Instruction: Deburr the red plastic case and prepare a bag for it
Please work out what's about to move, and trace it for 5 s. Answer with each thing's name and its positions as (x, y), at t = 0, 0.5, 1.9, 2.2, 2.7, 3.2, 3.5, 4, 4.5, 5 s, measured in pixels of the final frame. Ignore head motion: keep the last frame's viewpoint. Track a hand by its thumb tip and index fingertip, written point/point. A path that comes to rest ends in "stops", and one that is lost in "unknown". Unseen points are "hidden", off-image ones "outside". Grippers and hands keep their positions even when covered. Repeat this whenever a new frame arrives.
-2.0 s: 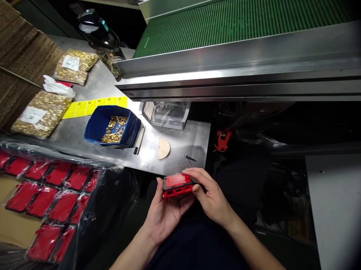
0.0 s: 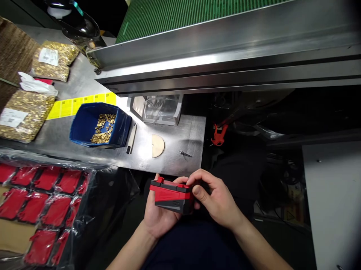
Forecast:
red and black plastic case: (171, 197) (184, 184) (182, 183) (177, 188) (169, 200) (169, 199) (172, 188) (182, 182) (178, 167) (174, 159)
left hand: (161, 174)/(186, 181) (163, 177)/(191, 175) (162, 170)/(177, 171) (159, 171)/(174, 170) (152, 174)/(178, 168) (153, 176)/(177, 169) (151, 175)/(165, 166) (173, 178)/(175, 170) (169, 166)/(171, 161) (163, 103)/(162, 103)
right hand: (190, 188)/(187, 187) (195, 194)/(192, 171) (196, 190)/(191, 192) (191, 204)/(188, 199) (192, 207)/(186, 194) (168, 229)/(167, 210) (179, 190)/(175, 187) (193, 176)/(186, 177) (182, 173)/(186, 171) (190, 180)/(188, 176)

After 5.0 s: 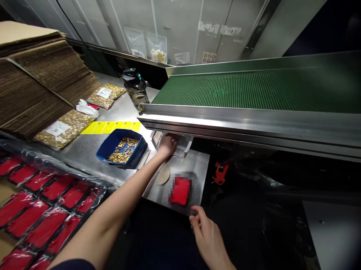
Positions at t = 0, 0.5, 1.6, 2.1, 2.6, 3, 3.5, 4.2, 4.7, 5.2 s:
small clear plastic bag: hidden (174, 144) (206, 204) (210, 204) (210, 202) (212, 205) (208, 224) (162, 234) (152, 227) (155, 228)
left hand: (180, 138)/(178, 138) (174, 142)/(171, 144) (174, 124)/(175, 125) (172, 124)/(173, 125) (169, 128)/(171, 129) (204, 227)/(204, 213) (197, 210)/(194, 213) (151, 225)/(146, 234) (144, 213)/(140, 221) (148, 213)/(143, 222)
right hand: (192, 216)/(190, 211) (204, 223)/(197, 231) (204, 214)/(200, 223) (206, 213)/(200, 214) (207, 214)/(202, 217) (206, 212)/(203, 220) (208, 225)/(217, 241) (176, 227)/(178, 229) (180, 196)/(173, 207) (177, 188)/(182, 180)

